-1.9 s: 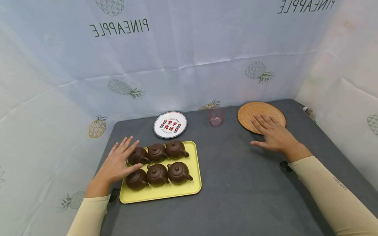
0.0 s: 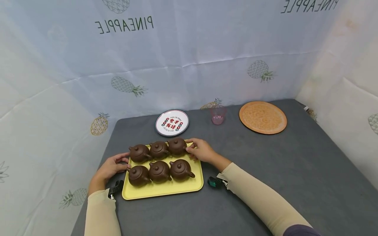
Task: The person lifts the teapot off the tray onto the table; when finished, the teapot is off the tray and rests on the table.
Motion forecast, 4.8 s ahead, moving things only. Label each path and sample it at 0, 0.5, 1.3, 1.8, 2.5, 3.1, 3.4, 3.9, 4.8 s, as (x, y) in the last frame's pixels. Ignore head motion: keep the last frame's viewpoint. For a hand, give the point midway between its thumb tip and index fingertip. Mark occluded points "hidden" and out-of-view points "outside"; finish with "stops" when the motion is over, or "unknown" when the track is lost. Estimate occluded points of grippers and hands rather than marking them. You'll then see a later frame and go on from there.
brown clay teapot: (177, 146) (177, 146) (181, 144) (196, 141) (214, 145) stops
right hand: (184, 147) (186, 151) (191, 148) (207, 145) (226, 150) (227, 151) (227, 150) (212, 157) (189, 177)

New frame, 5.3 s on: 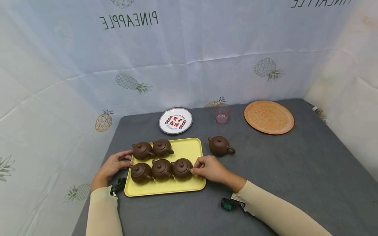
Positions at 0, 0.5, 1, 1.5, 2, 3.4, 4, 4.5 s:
brown clay teapot: (182, 168) (187, 161) (206, 139) (231, 127) (238, 134) hidden (238, 141) (238, 141)
right hand: (193, 174) (199, 165) (219, 144) (243, 132) (251, 140) (229, 143) (182, 169) (168, 177)

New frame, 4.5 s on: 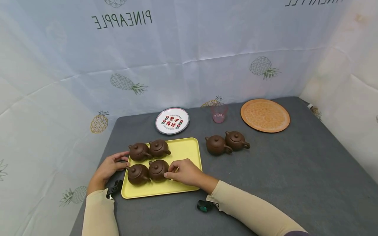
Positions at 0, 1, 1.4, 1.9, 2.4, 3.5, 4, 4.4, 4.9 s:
brown clay teapot: (158, 170) (160, 169) (170, 162) (189, 144) (222, 128) (255, 134) (255, 138) stops
right hand: (165, 178) (169, 172) (179, 166) (201, 148) (234, 131) (270, 138) (269, 141) (268, 143) (267, 132)

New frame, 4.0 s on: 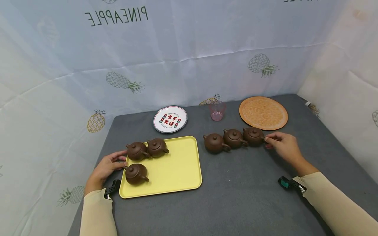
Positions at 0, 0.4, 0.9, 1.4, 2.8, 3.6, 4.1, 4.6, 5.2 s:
brown clay teapot: (157, 147) (157, 147) (157, 147) (157, 147) (156, 148) (159, 145) (173, 137) (196, 140) (217, 155)
right hand: (267, 139) (266, 141) (265, 130) (216, 137) (162, 151) (166, 147) (183, 139) (208, 143) (231, 160)

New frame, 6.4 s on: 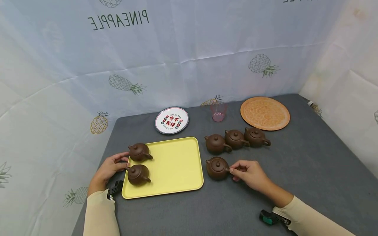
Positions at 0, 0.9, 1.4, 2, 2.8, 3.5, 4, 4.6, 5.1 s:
brown clay teapot: (138, 174) (138, 174) (138, 174) (137, 174) (138, 176) (157, 166) (180, 160) (215, 147) (235, 153)
right hand: (230, 172) (195, 170) (156, 182) (141, 183) (145, 183) (165, 172) (191, 167) (228, 157) (249, 161)

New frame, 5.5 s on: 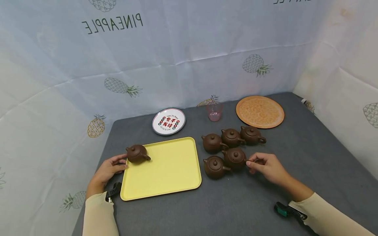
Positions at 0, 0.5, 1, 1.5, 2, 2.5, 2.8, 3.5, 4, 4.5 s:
right hand: (249, 166) (250, 168) (249, 170) (242, 149) (191, 152) (158, 160) (148, 160) (142, 158) (143, 160) (146, 160)

